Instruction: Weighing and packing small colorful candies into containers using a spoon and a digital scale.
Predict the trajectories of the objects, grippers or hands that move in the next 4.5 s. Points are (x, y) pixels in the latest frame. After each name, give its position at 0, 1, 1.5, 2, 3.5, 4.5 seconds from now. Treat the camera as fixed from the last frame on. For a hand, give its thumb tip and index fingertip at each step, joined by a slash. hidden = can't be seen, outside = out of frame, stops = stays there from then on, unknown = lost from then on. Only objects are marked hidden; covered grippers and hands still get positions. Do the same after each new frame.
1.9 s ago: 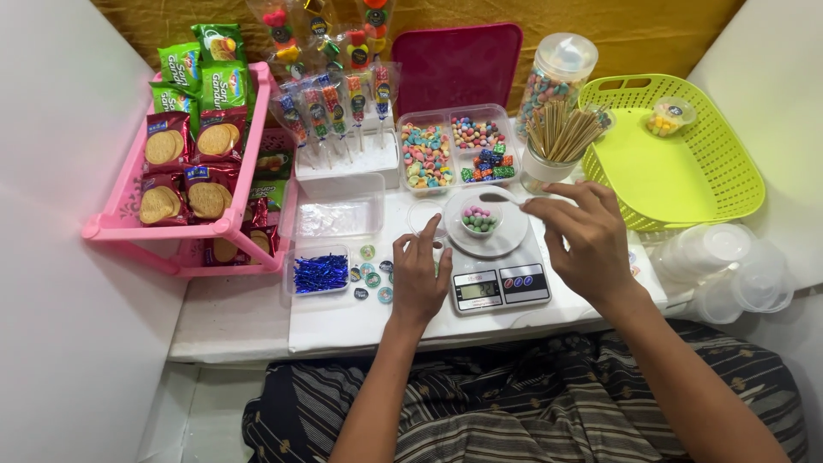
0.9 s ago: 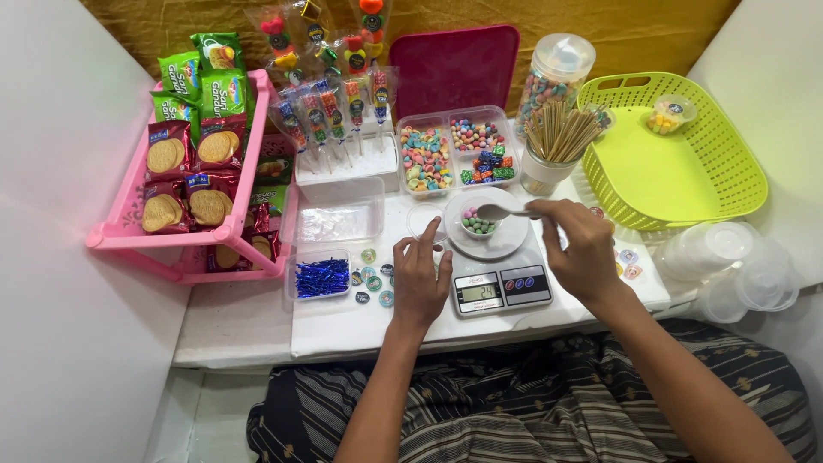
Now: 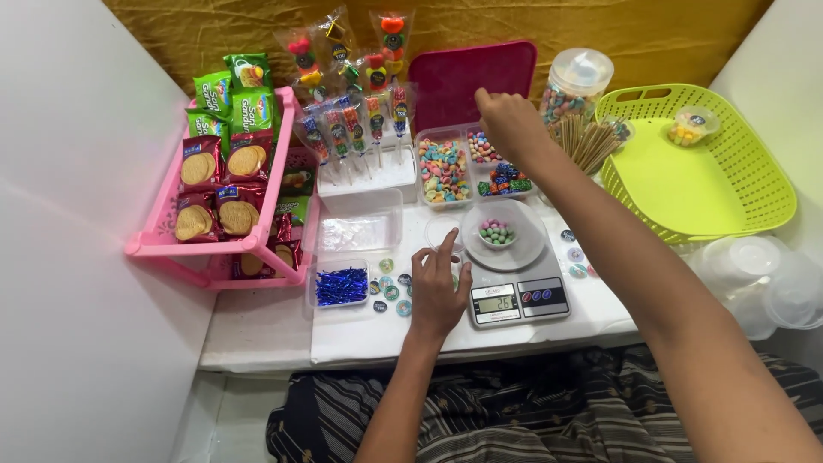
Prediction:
small metal spoon: hidden (498, 116) (505, 146) (499, 158) (505, 149) (497, 144)
right hand: (493, 116)/(484, 104) (499, 112)/(490, 118) (509, 149)/(493, 150) (507, 158)/(491, 151) (512, 155)/(501, 150) (514, 150)/(492, 145)

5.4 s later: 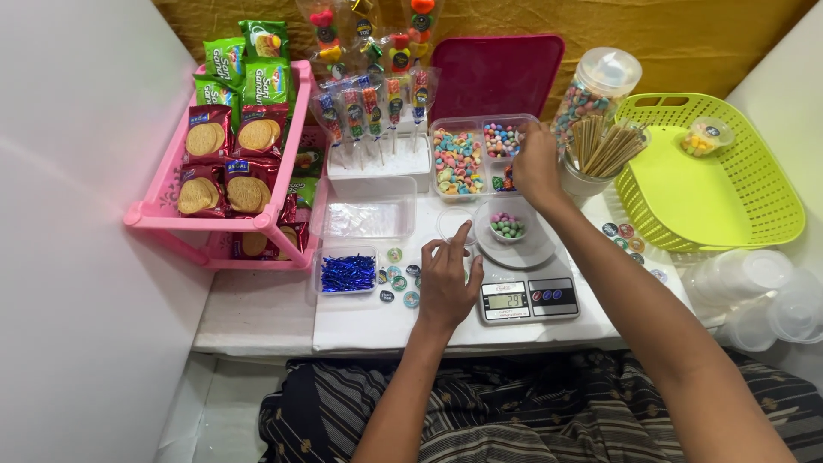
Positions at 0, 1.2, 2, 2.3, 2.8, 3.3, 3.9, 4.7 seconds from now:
right hand: (530, 150)/(519, 133) (533, 151)/(524, 139) (537, 146)/(526, 133) (537, 145)/(530, 126) (514, 132)/(513, 133) (519, 146)/(510, 132) (527, 141)/(516, 128) (524, 140)/(511, 116)

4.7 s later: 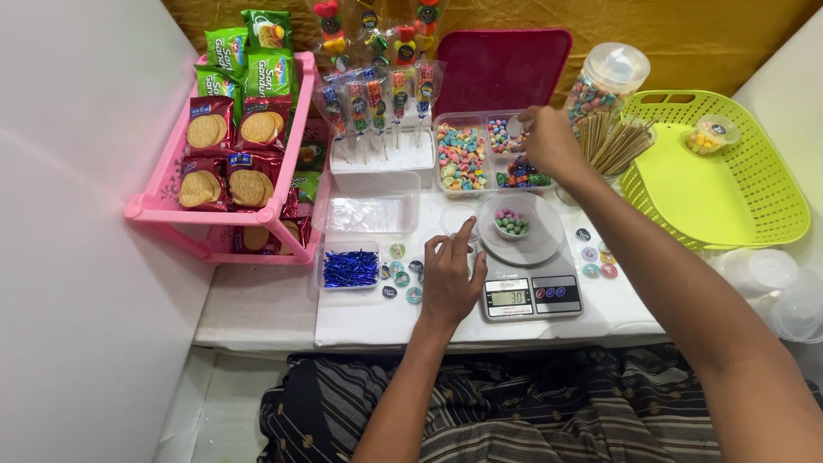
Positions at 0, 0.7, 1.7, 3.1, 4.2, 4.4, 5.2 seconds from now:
small metal spoon: (521, 126) (518, 133) (519, 150) (552, 224) (562, 176) (543, 148) (523, 146)
right hand: (529, 138)/(516, 114) (523, 135)/(517, 132) (535, 150)/(521, 140) (583, 237)/(557, 222) (587, 195)/(565, 176) (563, 164)/(543, 150) (534, 150)/(523, 147)

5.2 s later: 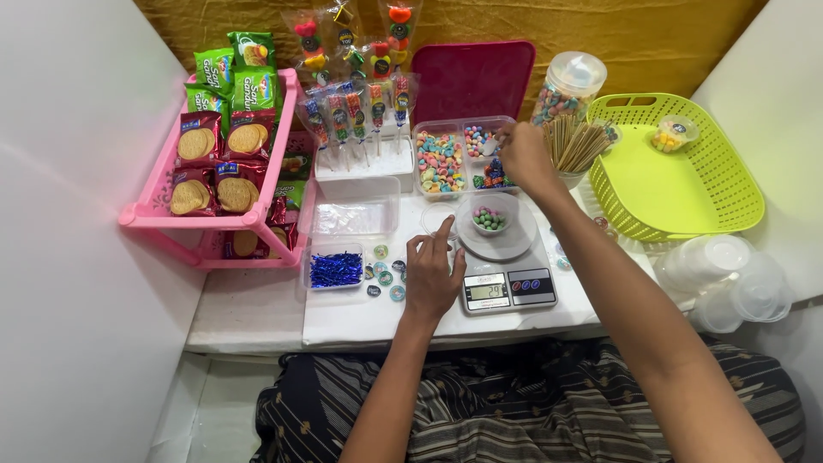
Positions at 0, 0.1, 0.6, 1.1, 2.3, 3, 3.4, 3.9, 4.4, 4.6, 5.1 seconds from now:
small metal spoon: (495, 144) (492, 146) (499, 149) (494, 142) (497, 145) (509, 215) (505, 221) (519, 180) hidden hidden hidden
right hand: (505, 147)/(494, 144) (502, 151)/(493, 147) (511, 153)/(501, 147) (501, 144)/(494, 146) (511, 150)/(500, 141) (537, 228)/(516, 217) (532, 234)/(512, 226) (544, 194)/(525, 188) (497, 132)/(501, 131) (490, 120)/(486, 121) (485, 131)/(484, 131)

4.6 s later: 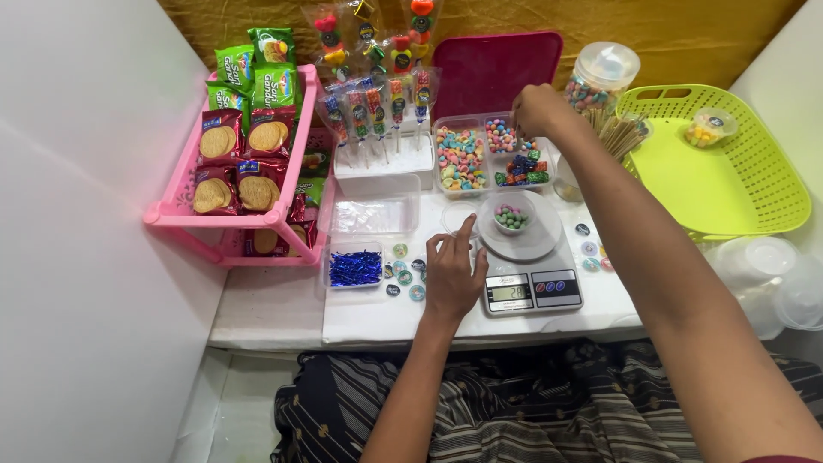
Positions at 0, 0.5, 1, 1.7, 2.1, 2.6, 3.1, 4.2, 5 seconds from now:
small metal spoon: hidden hidden (513, 147) (521, 140) (520, 128) (514, 123) (524, 137) hidden hidden
right hand: (516, 115)/(512, 115) (510, 127)/(509, 126) (514, 147)/(507, 151) (532, 137)/(519, 136) (526, 129)/(517, 130) (516, 126)/(513, 127) (530, 126)/(521, 131) (534, 123)/(524, 123) (521, 124)/(516, 123)

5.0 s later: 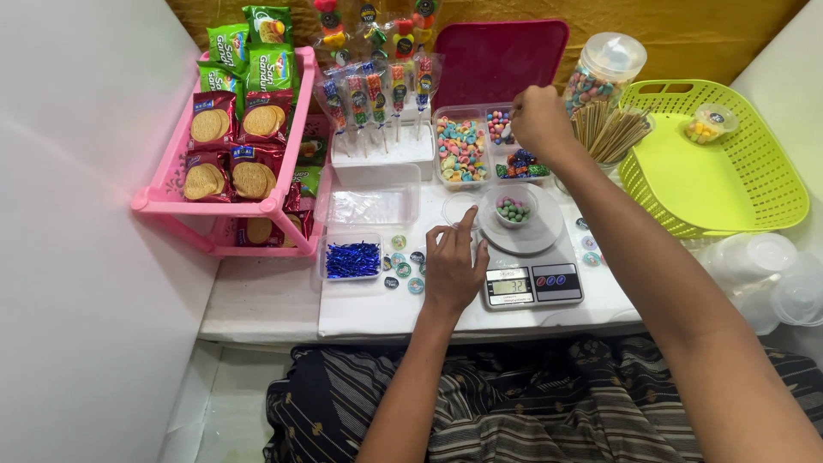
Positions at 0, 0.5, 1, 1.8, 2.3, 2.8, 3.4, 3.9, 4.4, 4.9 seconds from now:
small metal spoon: hidden hidden (500, 130) (504, 136) (511, 130) (518, 135) (521, 130) (519, 125) (515, 119) (508, 116)
right hand: (520, 116)/(514, 114) (511, 116)/(506, 117) (506, 124)/(502, 125) (511, 135)/(503, 136) (518, 133)/(510, 126) (516, 140)/(505, 135) (534, 123)/(523, 123) (531, 126)/(520, 124) (525, 126)/(519, 112) (516, 119)/(509, 109)

